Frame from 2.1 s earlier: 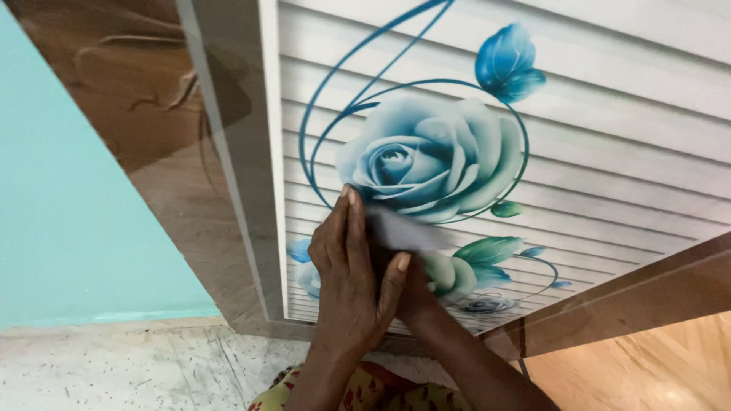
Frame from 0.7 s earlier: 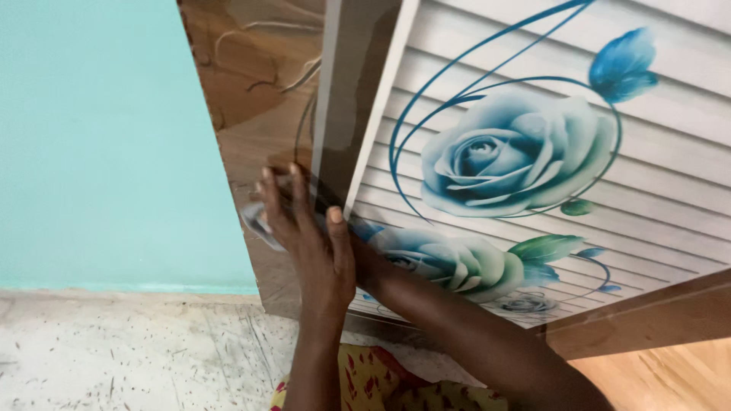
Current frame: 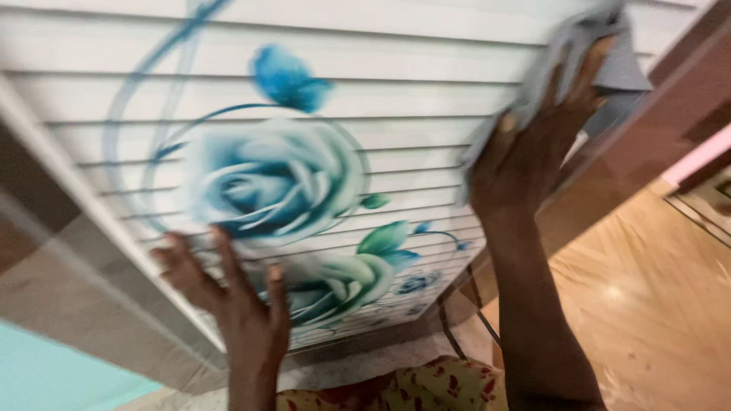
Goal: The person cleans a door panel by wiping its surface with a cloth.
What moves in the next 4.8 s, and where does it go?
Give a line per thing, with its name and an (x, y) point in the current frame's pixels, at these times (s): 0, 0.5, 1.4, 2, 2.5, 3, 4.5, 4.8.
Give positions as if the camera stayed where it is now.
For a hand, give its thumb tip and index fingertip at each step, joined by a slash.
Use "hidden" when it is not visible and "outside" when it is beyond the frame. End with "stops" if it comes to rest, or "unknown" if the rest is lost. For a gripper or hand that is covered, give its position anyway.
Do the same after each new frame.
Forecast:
grey cleaning cloth: (577, 86) (650, 186) (560, 186) (395, 269) (560, 229) (454, 233) (280, 183) (191, 54)
left hand: (280, 266)/(218, 229) (292, 255)/(209, 237) (308, 258)/(224, 228) (359, 265)/(320, 227) (374, 262)/(342, 220) (486, 346)/(479, 275) (363, 207)/(298, 163) (345, 110)/(236, 48)
right hand: (501, 124)/(553, 73) (639, 189)/(675, 183) (499, 204)/(555, 187) (357, 299)/(350, 276) (509, 209)/(534, 184) (435, 267)/(457, 235) (453, 246)/(532, 204) (455, 245)/(526, 200)

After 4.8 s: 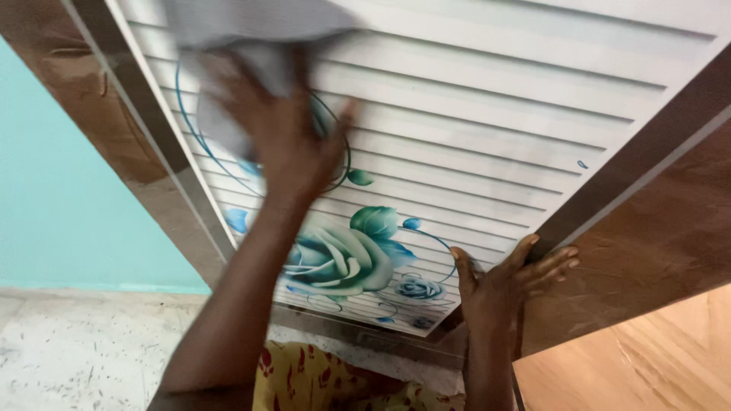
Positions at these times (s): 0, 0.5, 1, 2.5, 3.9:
grey cleaning cloth: (257, 46) (501, 201) (100, 58) (494, 206) (662, 204)
left hand: (356, 103)/(289, 46) (509, 263)/(531, 206) (178, 77)/(120, 39) (442, 235)/(464, 196) (636, 246)/(666, 209)
right hand: (457, 258)/(541, 237) (475, 273)/(530, 245) (469, 283)/(535, 249) (516, 229)/(550, 196) (634, 235)/(719, 238)

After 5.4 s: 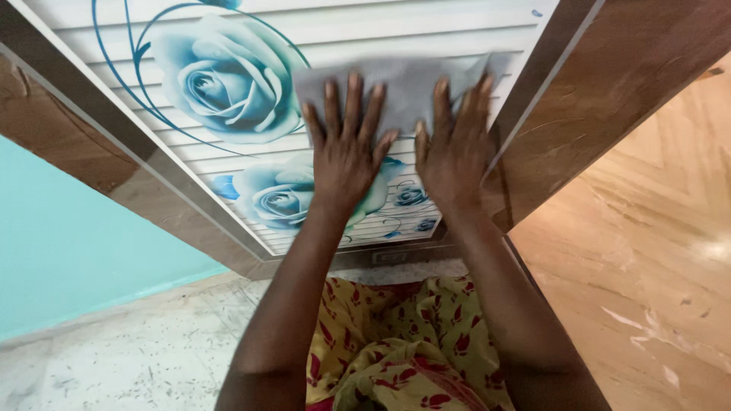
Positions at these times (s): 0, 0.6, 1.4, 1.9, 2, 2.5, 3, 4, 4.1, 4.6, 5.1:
grey cleaning cloth: (402, 94) (338, 174) (279, 210) (158, 113) (75, 68) (222, 220) (328, 135) (498, 131) (545, 85) (594, 106) (446, 203)
left hand: (398, 134)/(380, 86) (340, 199)/(315, 164) (294, 227)/(257, 204) (202, 144)/(131, 115) (137, 116)/(53, 84) (244, 226)/(205, 219) (338, 172)/(299, 127) (492, 181)/(490, 125) (534, 152)/(539, 80) (585, 170)/(610, 102) (440, 238)/(443, 191)
right hand: (416, 123)/(445, 90) (349, 204)/(365, 164) (308, 233)/(301, 198) (211, 160)/(196, 100) (150, 130)/(128, 63) (270, 231)/(243, 212) (346, 168)/(365, 116) (483, 163)/(531, 137) (519, 129)/(579, 95) (580, 144)/(624, 128) (436, 219)/(472, 196)

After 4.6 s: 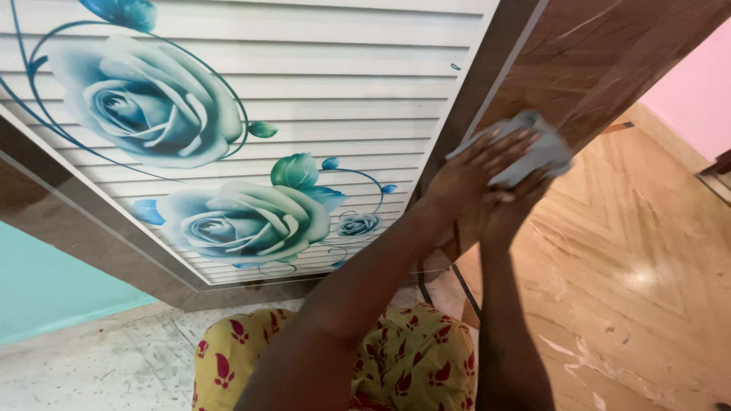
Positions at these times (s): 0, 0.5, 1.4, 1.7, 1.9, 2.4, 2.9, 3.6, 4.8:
grey cleaning cloth: (523, 148) (391, 231) (361, 166) (309, 171) (278, 174) (395, 167) (255, 169) (329, 164) (295, 203)
left hand: (516, 207)/(536, 146) (384, 267)/(387, 220) (328, 195)/(333, 169) (301, 200)/(287, 159) (278, 197)/(243, 153) (384, 224)/(381, 179) (298, 200)/(231, 151) (354, 224)/(308, 168) (311, 230)/(280, 206)
right hand: (512, 182)/(549, 169) (382, 246)/(418, 225) (382, 179)/(400, 151) (332, 200)/(337, 165) (316, 215)/(320, 176) (401, 175)/(428, 141) (301, 226)/(312, 183) (343, 189)/(365, 152) (304, 220)/(306, 186)

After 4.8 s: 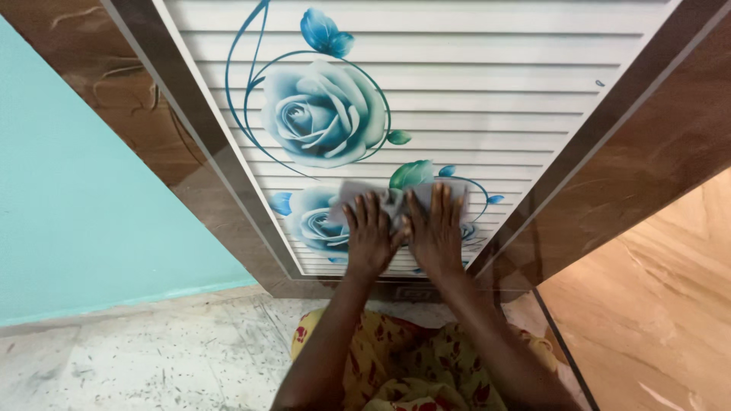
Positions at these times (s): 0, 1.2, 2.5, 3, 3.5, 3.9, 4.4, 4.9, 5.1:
grey cleaning cloth: (397, 203) (316, 195) (343, 225) (472, 53) (461, 217) (490, 207) (709, 57) (588, 192) (524, 222)
left hand: (408, 228)/(381, 205) (324, 210)/(283, 182) (352, 234)/(310, 219) (481, 98)/(431, 34) (463, 239)/(458, 204) (490, 245)/(490, 195) (718, 129)/(718, 34) (544, 194)/(597, 175) (540, 254)/(558, 215)
right hand: (406, 219)/(412, 189) (334, 219)/(326, 187) (359, 241)/(345, 216) (480, 93)/(528, 35) (464, 226)/(493, 205) (476, 218)/(515, 191) (615, 112)/(698, 68) (546, 206)/(597, 191) (513, 230)/(556, 219)

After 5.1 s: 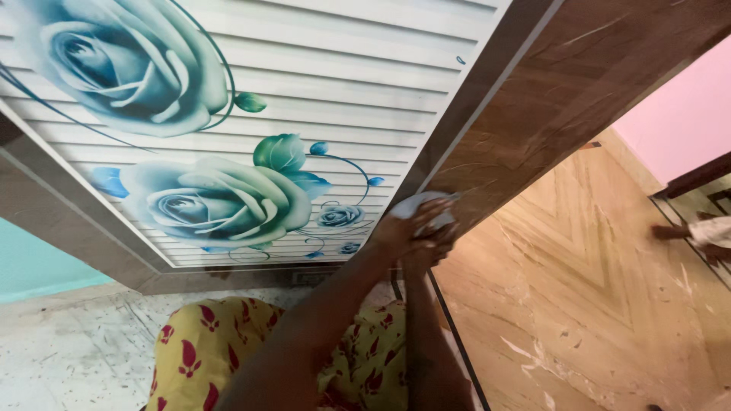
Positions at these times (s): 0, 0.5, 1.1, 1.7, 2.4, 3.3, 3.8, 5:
grey cleaning cloth: (425, 210) (421, 176) (422, 123) (329, 222) (306, 95) (216, 159) (51, 51) outside
left hand: (439, 242)/(455, 204) (416, 216)/(407, 152) (419, 173)/(416, 107) (318, 249)/(307, 207) (294, 121)/(261, 63) (206, 168)/(158, 131) (46, 73)/outside outside
right hand: (415, 218)/(453, 207) (411, 194)/(449, 179) (420, 145)/(466, 129) (329, 242)/(352, 214) (301, 130)/(329, 90) (227, 193)/(215, 153) (87, 102)/(47, 46) outside

